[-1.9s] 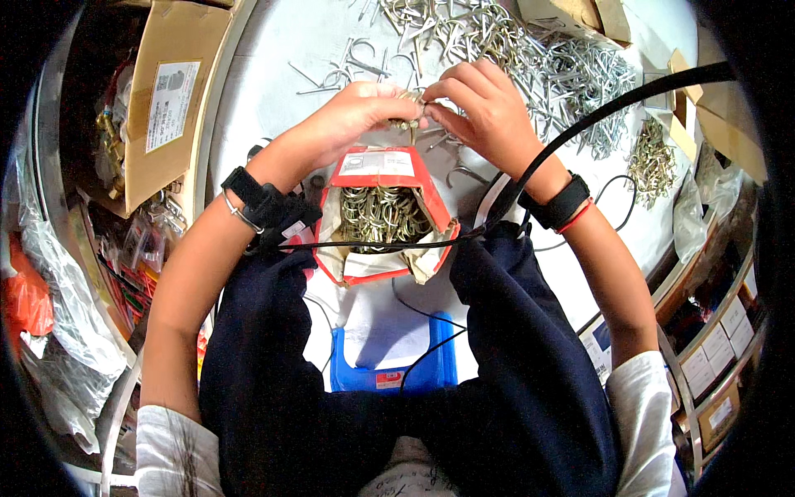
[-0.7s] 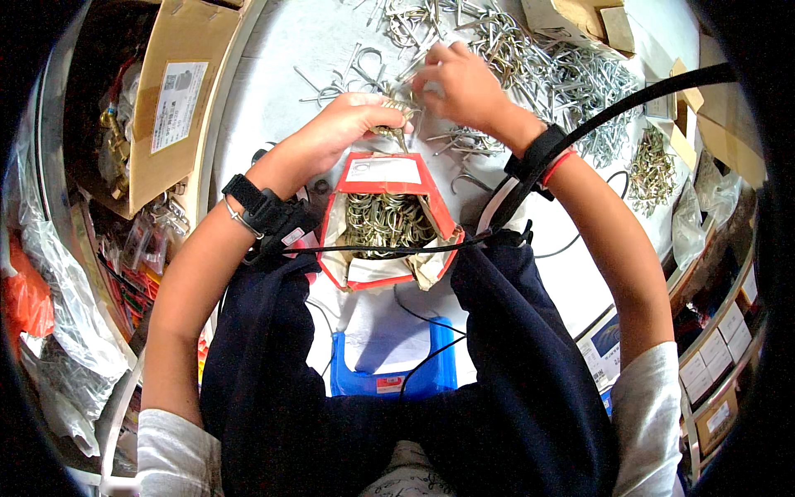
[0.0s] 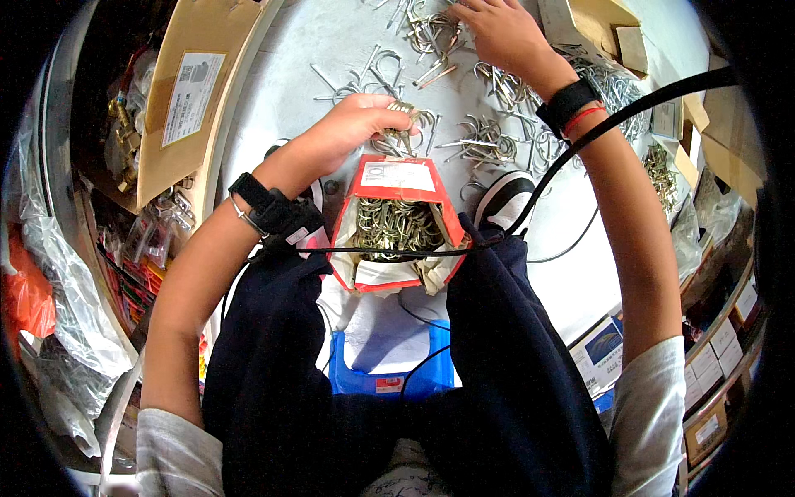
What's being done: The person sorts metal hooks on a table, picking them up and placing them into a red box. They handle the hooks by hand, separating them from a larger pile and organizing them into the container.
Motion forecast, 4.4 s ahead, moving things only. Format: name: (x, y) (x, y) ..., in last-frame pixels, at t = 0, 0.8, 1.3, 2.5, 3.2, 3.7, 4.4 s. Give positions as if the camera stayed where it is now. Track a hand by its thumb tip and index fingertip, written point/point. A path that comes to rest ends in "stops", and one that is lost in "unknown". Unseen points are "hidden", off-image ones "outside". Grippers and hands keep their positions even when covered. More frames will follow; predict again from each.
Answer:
bunch of brass hooks: (400, 121) (396, 119) (386, 119) (395, 99) (391, 92) (392, 95) (387, 100)
left hand: (409, 125)/(415, 127) (403, 120)/(409, 124) (391, 121)/(399, 123) (403, 93)/(412, 89) (397, 82)/(406, 82) (400, 90)/(407, 89) (399, 92)/(399, 90)
right hand: (468, 34)/(453, 7) (445, 27)/(440, 13) (459, 80)/(460, 76) (442, 110)/(433, 101) (449, 99)/(452, 84) (445, 79)/(455, 73) (414, 111)/(414, 104)

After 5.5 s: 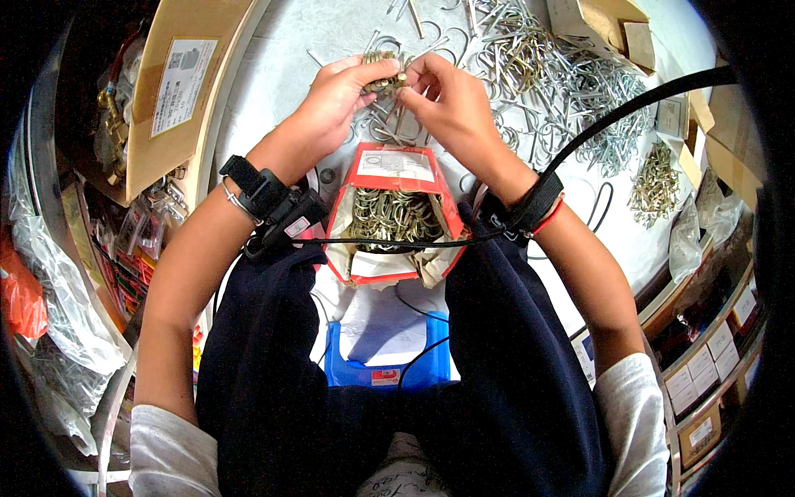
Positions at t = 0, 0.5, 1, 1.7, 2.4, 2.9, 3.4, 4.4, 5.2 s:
bunch of brass hooks: (384, 75) (385, 69) (378, 80) (390, 256) (408, 215) (407, 198) (413, 188) (397, 236) (409, 232)
left hand: (392, 65)/(397, 63) (398, 62)/(402, 61) (398, 88)/(396, 69) (370, 282)/(385, 261) (398, 236)/(417, 225) (398, 230)/(416, 217) (416, 226)/(421, 217) (370, 267)/(385, 248) (405, 258)/(415, 237)
right hand: (404, 91)/(412, 86) (409, 89)/(415, 80) (410, 112)/(411, 94) (426, 199)/(443, 169) (443, 187)/(440, 171) (439, 185)/(440, 168) (438, 185)/(442, 163) (451, 211)/(455, 203) (449, 203)/(444, 190)

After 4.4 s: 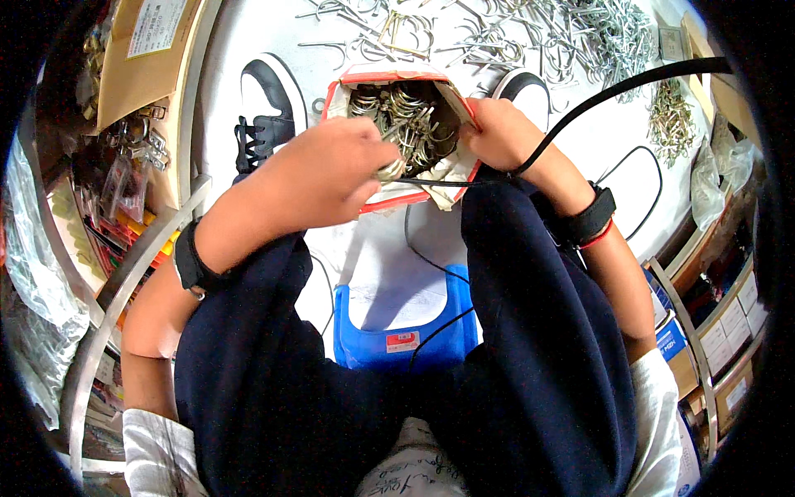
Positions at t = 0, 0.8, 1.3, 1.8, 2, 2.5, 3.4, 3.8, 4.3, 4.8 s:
bunch of brass hooks: (400, 147) (413, 132) (393, 113) (389, 118) (389, 111) (394, 106) (390, 96) (379, 88) (403, 142) (412, 119)
left hand: (370, 187)/(387, 163) (412, 163)/(421, 140) (418, 109)/(430, 102) (393, 85)/(420, 84) (388, 73)/(419, 78) (391, 70)/(429, 80) (391, 69)/(407, 61) (390, 74)/(403, 52) (385, 181)/(420, 152) (389, 158)/(428, 137)
right hand: (461, 132)/(464, 126) (457, 109)/(450, 107) (424, 168)/(439, 138) (406, 143)/(407, 111) (400, 138)/(406, 105) (404, 129)/(418, 99) (400, 130)/(405, 108) (400, 145)/(408, 78) (443, 109)/(451, 89) (448, 101)/(446, 95)

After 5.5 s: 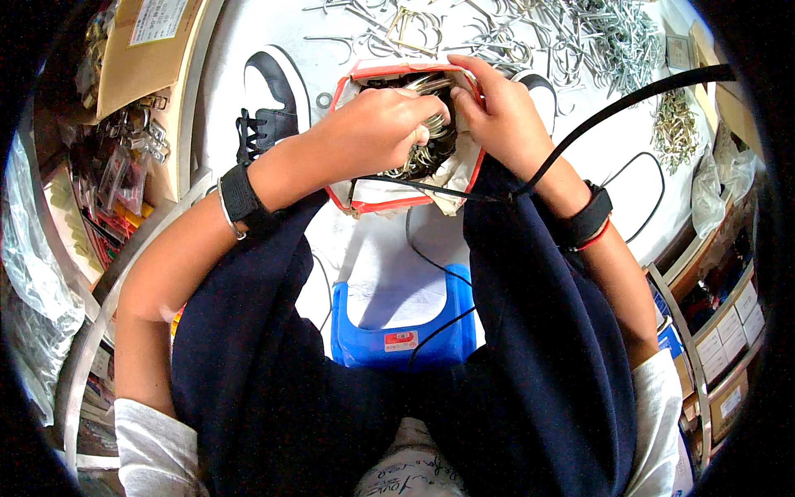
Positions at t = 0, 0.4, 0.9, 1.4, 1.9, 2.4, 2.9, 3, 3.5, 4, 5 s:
bunch of brass hooks: (430, 109) (436, 108) (442, 99) (433, 94) (423, 101) hidden hidden hidden hidden hidden hidden
left hand: (419, 134)/(439, 118) (429, 123)/(443, 112) (443, 109)/(449, 92) (431, 96)/(444, 80) (427, 107)/(441, 74) (395, 119)/(392, 94) (393, 96)/(388, 84) (395, 96)/(398, 80) (398, 101)/(416, 80) (385, 102)/(400, 74) (372, 100)/(377, 90)
right hand: (457, 91)/(456, 63) (460, 85)/(457, 63) (464, 92)/(463, 60) (471, 117)/(465, 96) (468, 117)/(466, 90) (462, 102)/(460, 73) (451, 118)/(438, 110) (456, 117)/(446, 109) (457, 110)/(448, 85) (441, 102)/(435, 84) (434, 90)/(435, 82)

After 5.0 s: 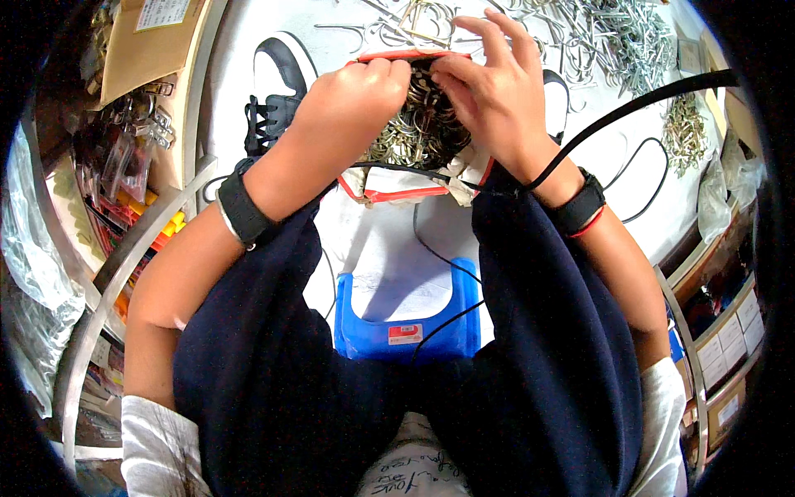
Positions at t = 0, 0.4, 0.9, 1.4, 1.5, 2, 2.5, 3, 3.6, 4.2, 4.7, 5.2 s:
red cardboard box: (412, 127) (412, 127) (412, 127) (416, 143) (410, 143) (411, 143) (419, 137) (420, 156) stops
small bunch of brass hooks: hidden hidden hidden hidden hidden hidden hidden hidden hidden outside (413, 5) (417, 24)
left hand: (381, 90)/(387, 80) (406, 80)/(401, 72) (372, 88)/(348, 71) (364, 135)/(334, 155) (363, 138)/(333, 151) (365, 150)/(331, 158) (375, 167)/(340, 184) (378, 173)/(342, 176) (424, 8)/outside (426, 7)/outside (424, 14)/(407, 19) (421, 22)/(425, 39)
right hand: (445, 80)/(446, 73) (445, 71)/(445, 61) (471, 127)/(480, 117) (475, 151)/(490, 147) (470, 135)/(486, 118) (463, 118)/(475, 112) (467, 141)/(492, 153) (471, 179)/(497, 169) (468, 13)/(471, 12) (460, 48)/(454, 40) (462, 35)/(463, 21) (435, 27)/(440, 19)

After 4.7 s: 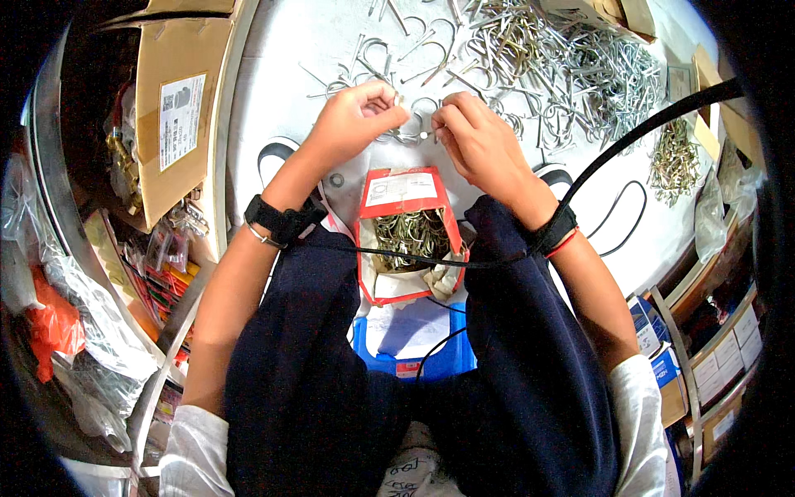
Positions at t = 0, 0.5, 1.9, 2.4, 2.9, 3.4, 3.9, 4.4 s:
small bunch of brass hooks: (397, 104) (402, 128) (375, 109) (392, 84) (349, 62) (360, 72) (359, 74) (369, 64)
left hand: (408, 115)/(394, 118) (405, 126)/(412, 135) (376, 89)/(392, 97) (385, 78)/(399, 84) (345, 51)/(363, 58) (356, 63)/(371, 72) (355, 63)/(372, 71) (363, 50)/(379, 62)
right hand: (442, 134)/(442, 121) (417, 134)/(421, 124) (451, 60)/(456, 62) (420, 90)/(409, 96) (472, 11)/(478, 6) outside (467, 24)/(462, 16) (472, 6)/(469, 1)

